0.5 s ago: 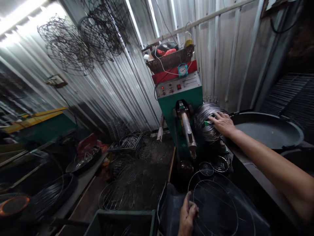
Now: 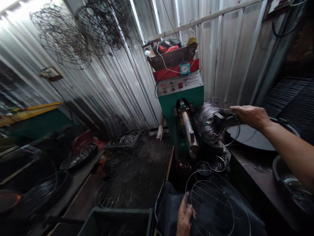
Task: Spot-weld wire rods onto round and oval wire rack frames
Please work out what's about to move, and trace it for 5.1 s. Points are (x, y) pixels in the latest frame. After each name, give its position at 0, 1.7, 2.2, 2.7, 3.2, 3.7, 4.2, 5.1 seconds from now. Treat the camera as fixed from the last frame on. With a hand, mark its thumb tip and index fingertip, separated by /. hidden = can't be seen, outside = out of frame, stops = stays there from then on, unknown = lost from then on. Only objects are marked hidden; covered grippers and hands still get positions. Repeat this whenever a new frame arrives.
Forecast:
round wire rack with parallel rods: (213, 208) (212, 202) (213, 206) (213, 211) (207, 208) (209, 206) (212, 198) (211, 199)
thin wire ring: (226, 127) (236, 122) (238, 139) (228, 162) (211, 205) (214, 204) (213, 197) (213, 197)
left hand: (189, 205)/(188, 192) (187, 204)/(189, 195) (187, 203)/(187, 195) (190, 201)/(190, 194) (179, 195)/(187, 199) (182, 190)/(184, 191) (208, 209)/(205, 190) (211, 211)/(200, 183)
right hand: (235, 113)/(231, 109) (225, 138)/(226, 139) (245, 130)/(244, 132) unknown

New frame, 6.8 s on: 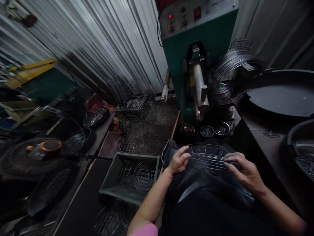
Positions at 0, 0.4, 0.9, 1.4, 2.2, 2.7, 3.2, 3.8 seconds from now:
round wire rack with parallel rods: (209, 161) (210, 159) (208, 143) (205, 128) (204, 125) (205, 125) (204, 127) (203, 129)
thin wire ring: (208, 157) (211, 156) (208, 141) (205, 126) (204, 124) (205, 124) (204, 126) (203, 128)
left hand: (187, 160)/(192, 157) (204, 167)/(203, 158) (202, 143)/(200, 140) (199, 129)/(197, 128) (197, 126)/(196, 125) (197, 125)/(195, 125) (196, 125)/(195, 124) (194, 126)/(194, 124)
right hand: (226, 163)/(226, 162) (226, 161)/(226, 160) (217, 140)/(218, 140) (210, 124)/(212, 126) (209, 120)/(212, 122) stops

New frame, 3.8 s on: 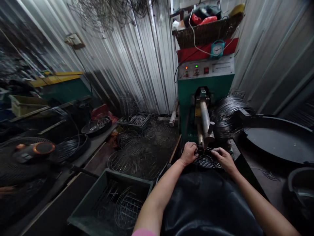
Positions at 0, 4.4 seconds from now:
round wire rack with parallel rods: (206, 159) (197, 154)
thin wire ring: (206, 157) (197, 154)
right hand: (211, 150)/(212, 152) (173, 107)/(173, 103)

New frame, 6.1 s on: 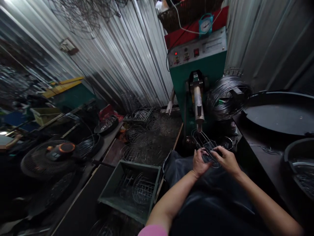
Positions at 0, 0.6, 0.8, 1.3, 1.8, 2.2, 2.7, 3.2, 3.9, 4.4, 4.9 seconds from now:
round wire rack with parallel rods: (206, 147) (205, 146) (203, 144) (199, 140) (200, 137) (199, 136) (202, 138) (202, 138) (203, 139) (200, 137) (203, 142)
thin wire ring: (206, 147) (205, 146) (203, 144) (199, 140) (200, 137) (199, 136) (202, 138) (202, 138) (203, 139) (200, 137) (203, 142)
left hand: (215, 162)/(205, 149) (212, 157)/(204, 144) unknown
right hand: (211, 150)/(212, 153) (209, 142)/(207, 138) unknown

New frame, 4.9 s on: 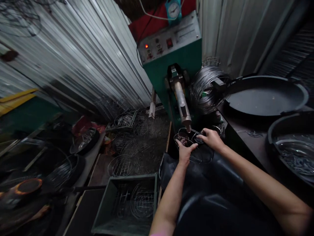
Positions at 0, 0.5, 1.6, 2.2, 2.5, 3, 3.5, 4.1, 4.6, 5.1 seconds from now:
round wire rack with parallel rods: (194, 145) (193, 143) (194, 141) (191, 139) (192, 139) (194, 139) (202, 143) (194, 145) stops
thin wire ring: (194, 145) (193, 143) (194, 141) (191, 139) (192, 139) (194, 139) (202, 143) (194, 145) stops
left hand: (194, 143)/(181, 136) (196, 144)/(182, 136) (188, 140)/(182, 137) (180, 138)/(180, 138) (180, 135)/(181, 137) (201, 148)/(192, 142) (200, 148)/(197, 144) (195, 146)/(192, 142) (187, 140)/(186, 140) (185, 138)/(183, 140)
right hand: (197, 134)/(201, 137) (202, 142)/(202, 143) (210, 146)/(209, 142) (198, 138)/(199, 139) (196, 135)/(196, 136) (215, 148)/(213, 147) (214, 150)/(212, 151) (199, 143)/(198, 143) (201, 147)/(202, 144) (199, 146)/(198, 146)

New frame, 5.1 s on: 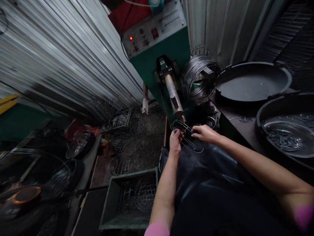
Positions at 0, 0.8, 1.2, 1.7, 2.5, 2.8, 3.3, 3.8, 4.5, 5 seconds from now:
left hand: (180, 130)/(179, 132) (188, 135)/(186, 136) (188, 134)/(186, 135) (188, 133)/(186, 134) (180, 129)/(178, 130) (179, 127)/(178, 130) (173, 128)/(175, 132) (168, 127)/(172, 129) (187, 134)/(179, 131) (190, 136)/(178, 131)
right hand: (193, 136)/(192, 136) (196, 135)/(197, 134) (195, 133)/(195, 134) (193, 131)/(194, 133) (191, 128)/(193, 131) (189, 126)/(190, 128) (197, 130)/(197, 130) (189, 125)/(191, 126) (191, 127)/(191, 128) (191, 130)/(195, 132)

